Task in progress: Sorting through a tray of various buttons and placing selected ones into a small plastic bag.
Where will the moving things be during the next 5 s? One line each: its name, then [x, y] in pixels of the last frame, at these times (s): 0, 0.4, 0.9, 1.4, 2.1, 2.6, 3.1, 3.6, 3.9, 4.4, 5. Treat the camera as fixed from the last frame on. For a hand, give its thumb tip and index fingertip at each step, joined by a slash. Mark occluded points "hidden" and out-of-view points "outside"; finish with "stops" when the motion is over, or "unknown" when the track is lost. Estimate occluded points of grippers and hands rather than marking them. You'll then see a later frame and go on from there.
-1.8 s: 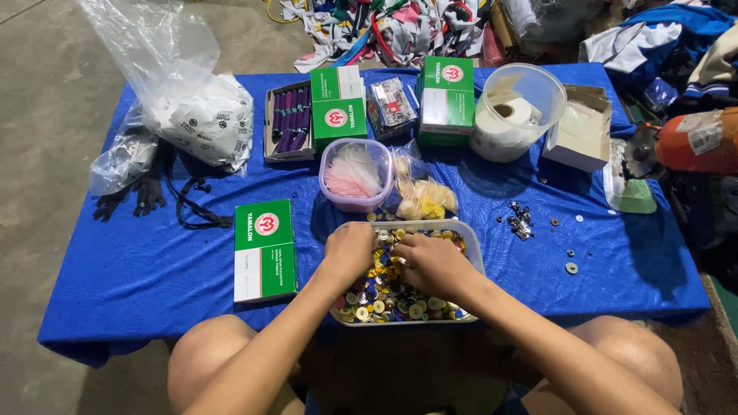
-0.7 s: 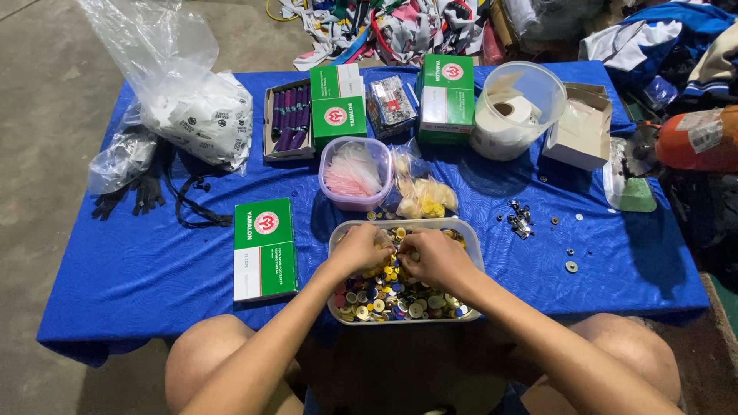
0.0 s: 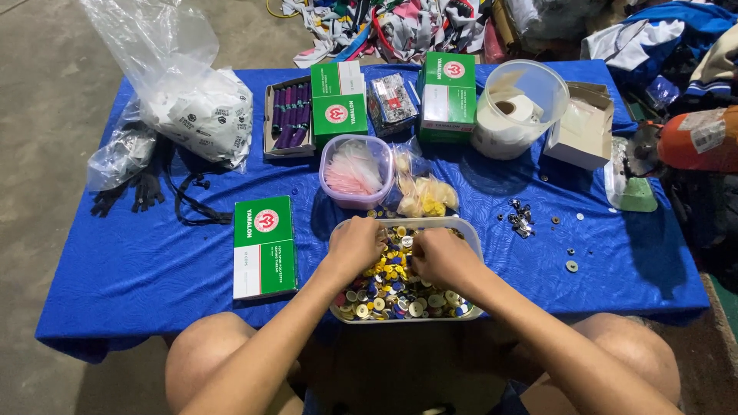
left hand: [383, 248]/[379, 239] [388, 258]/[380, 248] [398, 247]/[397, 241] [398, 244]/[400, 235] [395, 250]/[393, 241] [391, 255]/[388, 250] [394, 258]/[396, 246] [394, 257]/[395, 247] [392, 253]/[394, 246] [401, 251]/[400, 247] [398, 232]/[399, 227]
right hand: [415, 261]/[423, 266] [407, 258]/[400, 254] [407, 250]/[406, 246] [407, 245]/[405, 238] [418, 249]/[415, 244] [408, 251]/[403, 253] [408, 253]/[407, 247] [417, 261]/[410, 265] [418, 264]/[412, 269] [409, 256]/[409, 259] [406, 236]/[403, 232]

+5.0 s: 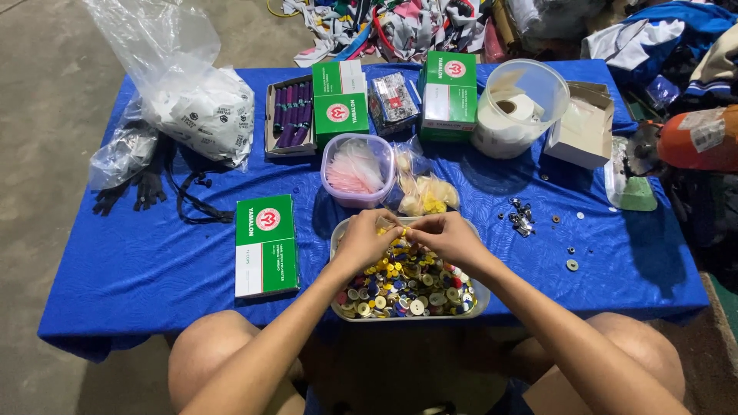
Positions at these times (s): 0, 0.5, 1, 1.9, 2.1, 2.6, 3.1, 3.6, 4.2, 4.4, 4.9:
small clear plastic bag of yellow buttons: [386, 228] [385, 225] [394, 231] hidden hidden [411, 246] [396, 235] [390, 230] [390, 226] [389, 227] [404, 251]
left hand: [399, 230]/[401, 225] [406, 224]/[404, 217] [407, 240]/[416, 213] [411, 265]/[414, 259] [413, 266]/[416, 261] [421, 255]/[418, 247] [411, 240]/[412, 235] [410, 231]/[413, 227] [410, 225]/[412, 220] [407, 226]/[409, 221] [404, 254]/[409, 253]
right hand: [407, 234]/[404, 230] [410, 228]/[406, 222] [402, 230]/[396, 223] [434, 262]/[428, 261] [434, 260]/[427, 263] [423, 252]/[422, 249] [414, 236]/[415, 230] [415, 233]/[411, 225] [416, 227]/[415, 225] [416, 226]/[416, 226] [434, 214]/[427, 215]

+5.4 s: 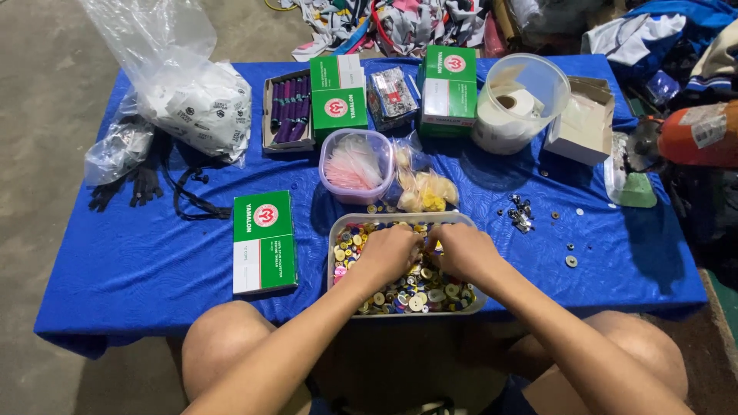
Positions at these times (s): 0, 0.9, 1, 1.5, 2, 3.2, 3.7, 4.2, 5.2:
small clear plastic bag of yellow buttons: [404, 242] [407, 229] [409, 231] hidden hidden [388, 232] [396, 230] [391, 227] hidden
left hand: [413, 252]/[416, 248] [429, 232]/[429, 227] [432, 237]/[431, 229] [396, 266]/[399, 257] [395, 264]/[396, 257] [401, 241]/[403, 234] [415, 235]/[422, 223] [408, 233]/[407, 226] [388, 263]/[388, 248]
right hand: [432, 255]/[435, 251] [422, 224]/[417, 234] [420, 220]/[416, 228] [413, 272]/[410, 268] [418, 267]/[416, 268] [415, 236]/[412, 245] [420, 221]/[413, 237] [423, 224]/[431, 239] [408, 265]/[403, 260]

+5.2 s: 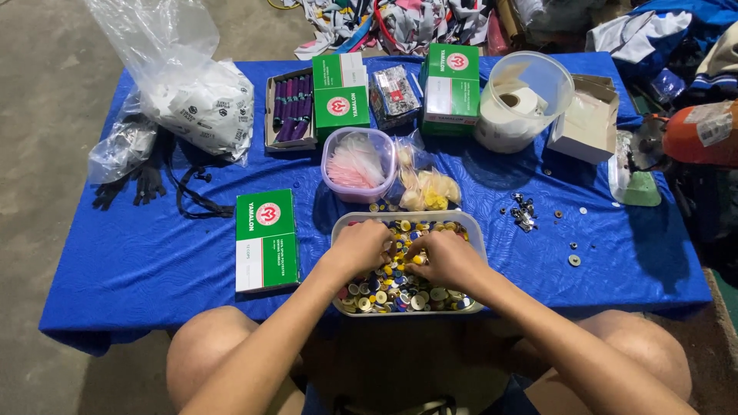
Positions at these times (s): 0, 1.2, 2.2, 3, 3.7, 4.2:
small clear plastic bag of yellow buttons: hidden [400, 249] [392, 225] hidden hidden hidden
left hand: [390, 261]/[389, 246] [404, 263]/[401, 258] [414, 225]/[415, 223] [399, 259]/[400, 251] [398, 258]/[398, 246] [399, 264]/[397, 252]
right hand: [410, 263]/[404, 259] [424, 233]/[426, 239] [416, 225]/[412, 235] [416, 262]/[414, 262] [417, 262]/[411, 257] [417, 259]/[417, 255]

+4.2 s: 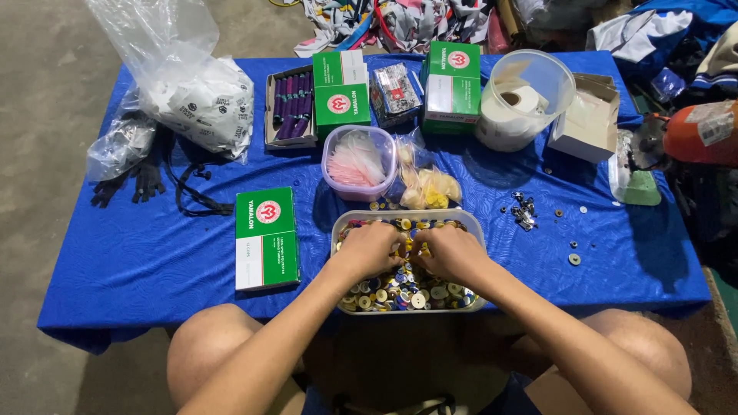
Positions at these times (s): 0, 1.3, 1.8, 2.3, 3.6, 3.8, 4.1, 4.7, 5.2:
small clear plastic bag of yellow buttons: hidden hidden [398, 234] [402, 232] [404, 232] [404, 231] [405, 228] [407, 228] [395, 218]
left hand: [399, 262]/[397, 251] [395, 259]/[392, 245] [400, 249]/[403, 223] [410, 249]/[420, 220] [422, 246]/[418, 207] [420, 247]/[417, 209] [415, 242]/[414, 204] [419, 240]/[416, 200] [413, 220]/[403, 194]
right hand: [417, 258]/[417, 254] [409, 255]/[410, 253] [410, 237]/[412, 231] [401, 234]/[403, 230] [419, 235]/[408, 222] [421, 236]/[407, 218] [429, 229]/[407, 217] [430, 220]/[413, 207] [427, 258]/[430, 261]

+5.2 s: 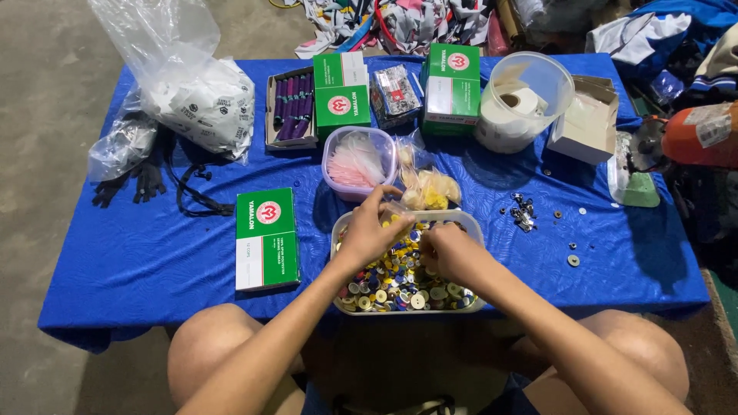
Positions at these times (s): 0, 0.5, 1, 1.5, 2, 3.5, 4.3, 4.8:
small clear plastic bag of yellow buttons: [394, 218] [398, 241] [398, 236] [398, 236] [398, 236] [406, 230] [356, 194] [352, 186]
left hand: [413, 220]/[402, 194] [407, 255]/[402, 231] [408, 248]/[402, 232] [408, 253]/[401, 227] [408, 252]/[400, 232] [411, 247]/[409, 226] [377, 166]/[381, 168] [367, 159]/[362, 149]
right hand: [426, 259]/[430, 261] [432, 258]/[429, 258] [433, 249]/[429, 247] [433, 254]/[432, 250] [424, 240]/[425, 234] [425, 226]/[419, 218] [391, 256]/[389, 251] [387, 250]/[387, 253]

